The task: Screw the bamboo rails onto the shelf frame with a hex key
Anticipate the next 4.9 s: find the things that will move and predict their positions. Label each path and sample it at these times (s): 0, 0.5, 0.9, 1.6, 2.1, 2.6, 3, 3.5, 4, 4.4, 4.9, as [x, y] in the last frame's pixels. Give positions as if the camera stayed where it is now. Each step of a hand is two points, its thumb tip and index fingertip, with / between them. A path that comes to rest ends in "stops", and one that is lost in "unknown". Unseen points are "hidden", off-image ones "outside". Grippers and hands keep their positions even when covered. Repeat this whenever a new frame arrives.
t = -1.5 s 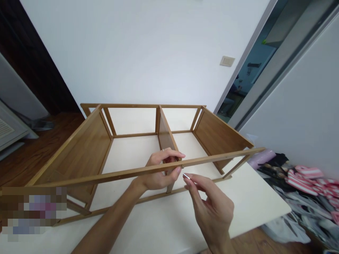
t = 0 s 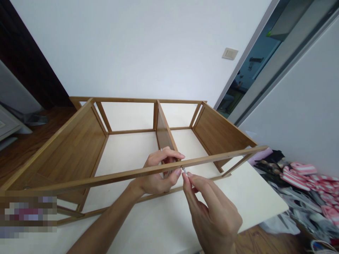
silver hex key: [185, 171] [184, 172] [183, 171] [178, 183] [185, 170] [185, 171] [182, 180] [174, 180] [187, 172] [186, 172] [175, 178]
left hand: [179, 169]/[184, 160] [179, 167]/[184, 161] [180, 168]/[185, 160] [165, 159]/[183, 159] stops
right hand: [187, 177]/[185, 179] [185, 178]/[183, 181] [182, 176]/[181, 182] [177, 189]/[182, 171] [190, 168]/[200, 154] [189, 174]/[190, 175] [186, 176]/[188, 167] [174, 182]/[178, 175] [196, 163]/[193, 159] [190, 177]/[188, 175] [170, 181]/[172, 186]

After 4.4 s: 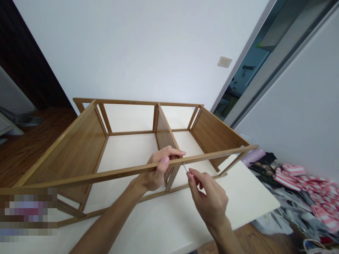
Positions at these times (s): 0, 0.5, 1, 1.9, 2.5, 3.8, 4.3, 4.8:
silver hex key: [186, 170] [176, 175] [186, 167] [182, 172] [184, 169] [185, 168] [184, 165] [180, 169]
left hand: [168, 155]/[184, 157] [169, 156]/[183, 157] [169, 156]/[184, 157] [176, 166]/[185, 152] [175, 166]/[186, 150] [178, 164]/[187, 152] stops
right hand: [190, 174]/[188, 172] [172, 177]/[174, 183] [195, 158]/[194, 154] [177, 177]/[180, 173] [179, 179]/[176, 171] [183, 173]/[181, 182] [177, 172]/[180, 170] [173, 177]/[172, 173]

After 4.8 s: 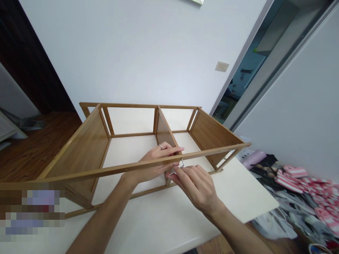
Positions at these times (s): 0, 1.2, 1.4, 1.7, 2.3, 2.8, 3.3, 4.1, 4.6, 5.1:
silver hex key: [179, 167] [177, 164] [176, 165] [176, 165] [187, 161] [184, 164] [182, 163] [175, 167] stops
right hand: [173, 175]/[172, 170] [171, 161]/[164, 174] [164, 167]/[164, 175] [174, 164]/[181, 163] [198, 156]/[198, 149] [186, 167]/[189, 180] [178, 165]/[178, 181] [180, 158]/[167, 178] [181, 155]/[168, 178] [177, 157]/[166, 177]

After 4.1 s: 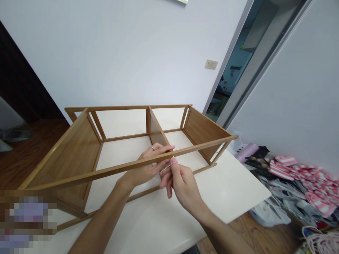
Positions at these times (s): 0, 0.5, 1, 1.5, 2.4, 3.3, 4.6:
silver hex key: [167, 167] [166, 165] [166, 166] [169, 163] [168, 163] [181, 166] [226, 183]
left hand: [168, 158]/[174, 147] [168, 157]/[174, 147] [167, 158]/[174, 148] [169, 159]/[174, 147] [170, 157]/[174, 147] [172, 159]/[169, 158] [167, 160]/[161, 160]
right hand: [171, 156]/[160, 178] [171, 153]/[160, 178] [166, 156]/[158, 178] [162, 161]/[165, 174] [166, 155]/[166, 172] [188, 167]/[180, 169] [229, 176]/[224, 182]

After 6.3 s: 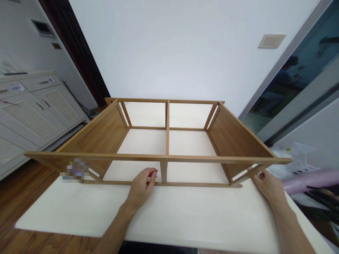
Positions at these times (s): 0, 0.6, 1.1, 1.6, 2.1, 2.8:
left hand: [158, 175]/[156, 172] [164, 185]/[162, 178] [163, 185]/[162, 178] [163, 184]/[160, 181] [165, 188]/[164, 189] [258, 165]/[249, 163]
right hand: [249, 170]/[253, 173] [249, 168]/[251, 169] [248, 167]/[253, 168] [248, 167]/[252, 165] [264, 179]/[263, 181] [310, 174]/[299, 172]

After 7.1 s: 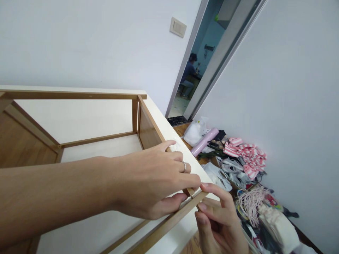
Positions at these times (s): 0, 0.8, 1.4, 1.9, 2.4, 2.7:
silver hex key: hidden hidden hidden [213, 211] [204, 214] [200, 217]
left hand: [181, 194]/[185, 193] [182, 193]/[190, 195] [193, 207]/[196, 217] [194, 206]/[195, 216] [192, 206]/[196, 212] [190, 205]/[197, 214]
right hand: [200, 208]/[198, 208] [194, 203]/[196, 208] [192, 211]/[200, 201] [220, 208]/[207, 207] [202, 223]/[205, 213] [204, 222]/[205, 217]

